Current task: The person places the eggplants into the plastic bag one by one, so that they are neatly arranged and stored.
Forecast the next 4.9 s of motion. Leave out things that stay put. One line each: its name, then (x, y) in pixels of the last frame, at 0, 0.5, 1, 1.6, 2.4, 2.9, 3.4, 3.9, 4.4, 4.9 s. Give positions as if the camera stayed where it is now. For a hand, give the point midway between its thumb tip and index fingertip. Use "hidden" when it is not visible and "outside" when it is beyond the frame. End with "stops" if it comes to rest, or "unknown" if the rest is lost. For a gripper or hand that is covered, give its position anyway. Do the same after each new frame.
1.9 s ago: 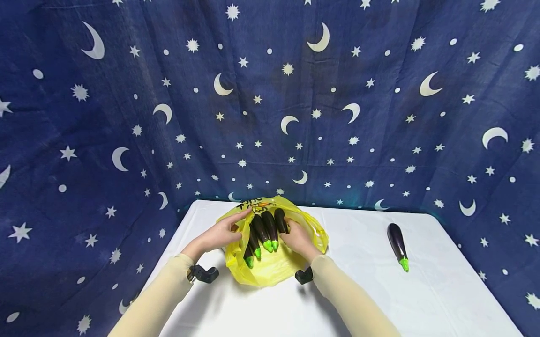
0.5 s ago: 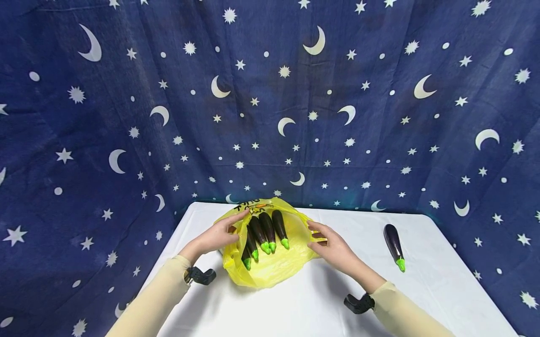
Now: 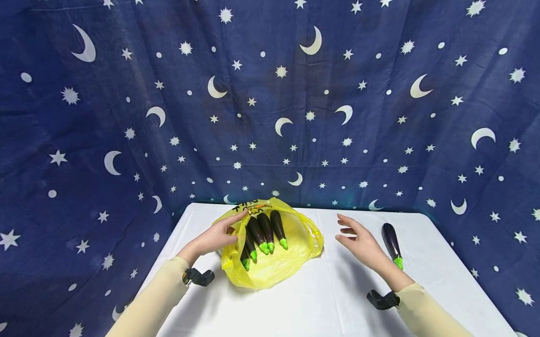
right hand: (340, 226) (371, 228) (394, 232) (402, 237) (399, 239) (398, 241) (398, 242) (398, 241) (397, 241) (394, 237)

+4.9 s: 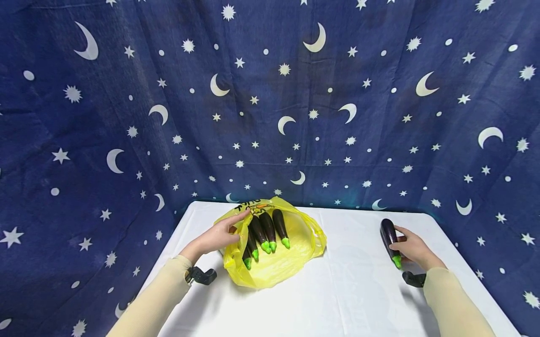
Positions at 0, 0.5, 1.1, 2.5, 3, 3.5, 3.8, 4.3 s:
dark purple eggplant with green stem: (390, 241) (374, 226) (348, 220) (304, 234) (296, 240) (291, 236) (288, 234) (287, 232)
right hand: (397, 238) (379, 225) (353, 219) (309, 235) (300, 239) (294, 236) (291, 234) (290, 231)

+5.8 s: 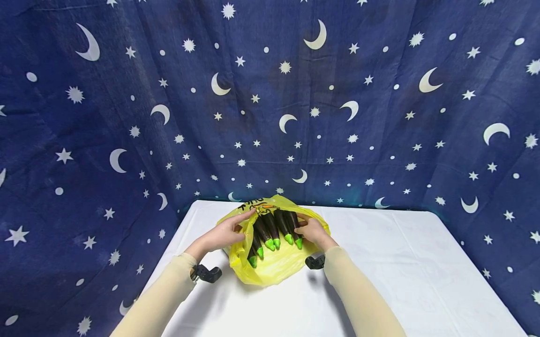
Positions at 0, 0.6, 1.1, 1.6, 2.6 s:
left hand: (252, 224) (251, 224) (251, 224) (251, 223) (239, 225)
right hand: (298, 224) (297, 225) (296, 225) (300, 228) (335, 232)

